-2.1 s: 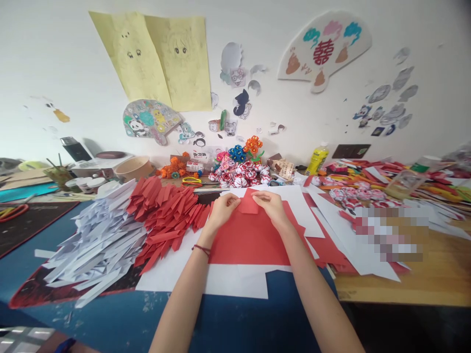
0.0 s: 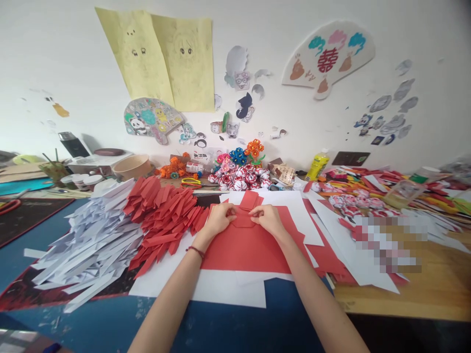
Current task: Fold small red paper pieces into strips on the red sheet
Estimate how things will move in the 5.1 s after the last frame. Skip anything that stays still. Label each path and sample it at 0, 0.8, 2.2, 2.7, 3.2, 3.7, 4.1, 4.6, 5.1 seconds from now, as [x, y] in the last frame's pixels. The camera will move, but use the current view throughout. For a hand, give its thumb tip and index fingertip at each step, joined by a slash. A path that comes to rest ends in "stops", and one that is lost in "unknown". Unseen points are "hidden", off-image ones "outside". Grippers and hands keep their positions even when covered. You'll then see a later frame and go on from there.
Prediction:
right hand: [253, 218]/[249, 214] [255, 217]/[247, 219] [256, 223]/[248, 221] [255, 223]/[248, 218] [256, 223]/[248, 217] [257, 225]/[253, 219] stops

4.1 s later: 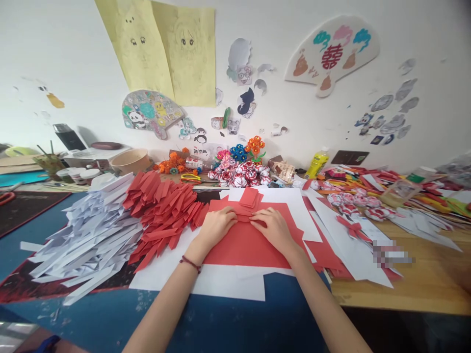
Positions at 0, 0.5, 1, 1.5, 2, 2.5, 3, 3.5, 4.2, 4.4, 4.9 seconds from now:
left hand: [237, 219]/[236, 221] [236, 218]/[235, 221] [235, 217]/[234, 220] [235, 217]/[234, 220] [234, 218]/[233, 212] [232, 216]/[242, 219] [227, 214]/[232, 221] [241, 218]/[240, 220] stops

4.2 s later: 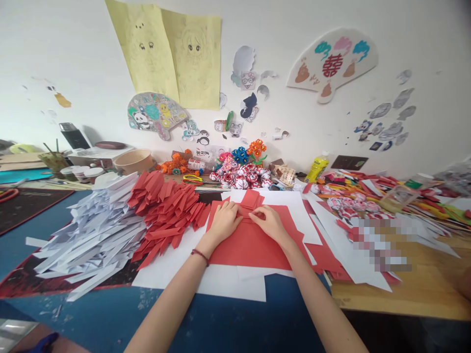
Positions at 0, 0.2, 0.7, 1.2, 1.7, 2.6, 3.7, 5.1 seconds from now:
small red paper piece: [245, 217] [245, 217] [246, 216] [247, 219] [249, 218] [247, 215] [226, 201] hidden
left hand: [241, 216]/[240, 215] [241, 217]/[240, 216] [240, 217]/[240, 219] [238, 222]/[237, 225] [245, 220]/[242, 222] [238, 216]/[235, 219] [216, 209]/[214, 216] [251, 203]/[248, 206]
right hand: [251, 215]/[252, 216] [251, 217]/[252, 216] [255, 217]/[252, 219] [262, 222]/[256, 225] [253, 220]/[253, 225] [260, 215]/[256, 217] [265, 207]/[261, 207] [296, 212]/[289, 205]

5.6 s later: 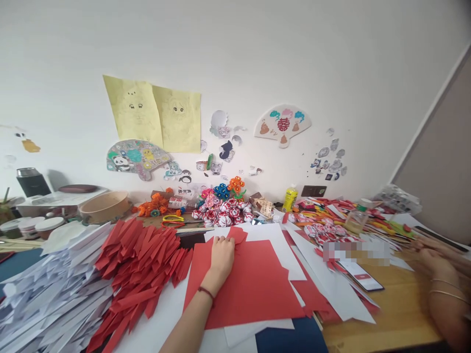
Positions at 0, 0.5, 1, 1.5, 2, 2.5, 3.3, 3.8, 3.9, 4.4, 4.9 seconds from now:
left hand: [230, 244]/[232, 247] [228, 233]/[230, 232] [228, 233]/[228, 231] [229, 238]/[233, 228] [237, 237]/[239, 229] [241, 235]/[238, 239] [233, 226]/[232, 228] [234, 227]/[232, 230] [234, 227]/[232, 230] [232, 226]/[232, 229] [235, 228]/[235, 233]

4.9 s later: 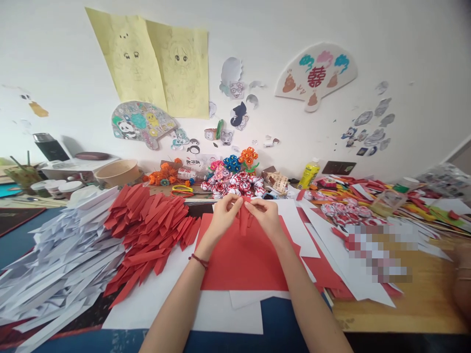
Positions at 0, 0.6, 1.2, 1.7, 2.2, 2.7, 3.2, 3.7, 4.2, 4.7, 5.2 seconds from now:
left hand: [244, 200]/[244, 205] [248, 207]/[243, 212] [251, 210]/[245, 216] [252, 211]/[244, 217] [254, 216]/[252, 219] [255, 215]/[252, 220] [254, 214]/[248, 221] [255, 218]/[243, 224] [252, 213]/[245, 221] [241, 201]/[240, 205] [240, 200]/[239, 206]
right hand: [247, 203]/[248, 210] [249, 202]/[250, 208] [251, 201]/[250, 207] [251, 201]/[249, 206] [256, 198]/[254, 204] [254, 198]/[252, 202] [249, 202]/[250, 204] [250, 201]/[251, 204] [251, 200]/[254, 206] [241, 208]/[246, 213] [240, 209]/[247, 215]

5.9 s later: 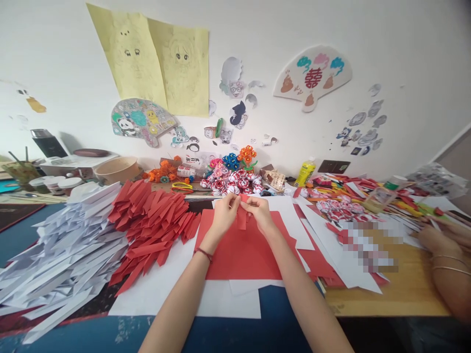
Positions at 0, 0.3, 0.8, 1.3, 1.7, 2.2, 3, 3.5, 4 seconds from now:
small red paper piece: [242, 211] [243, 211] [244, 209] [245, 209] [247, 207] [253, 206] [259, 202] [252, 197] [239, 202]
left hand: [239, 197]/[238, 205] [240, 198]/[239, 205] [240, 200]/[241, 203] [242, 200]/[242, 205] [244, 201]/[244, 206] [247, 206]/[246, 212] [252, 208]/[248, 216] [248, 206]/[246, 214] [236, 197]/[235, 198]
right hand: [240, 203]/[247, 210] [241, 202]/[247, 209] [242, 202]/[248, 208] [244, 201]/[250, 208] [246, 199]/[254, 208] [252, 196]/[258, 206] [263, 191]/[264, 200] [256, 191]/[247, 193] [239, 202]/[234, 199]

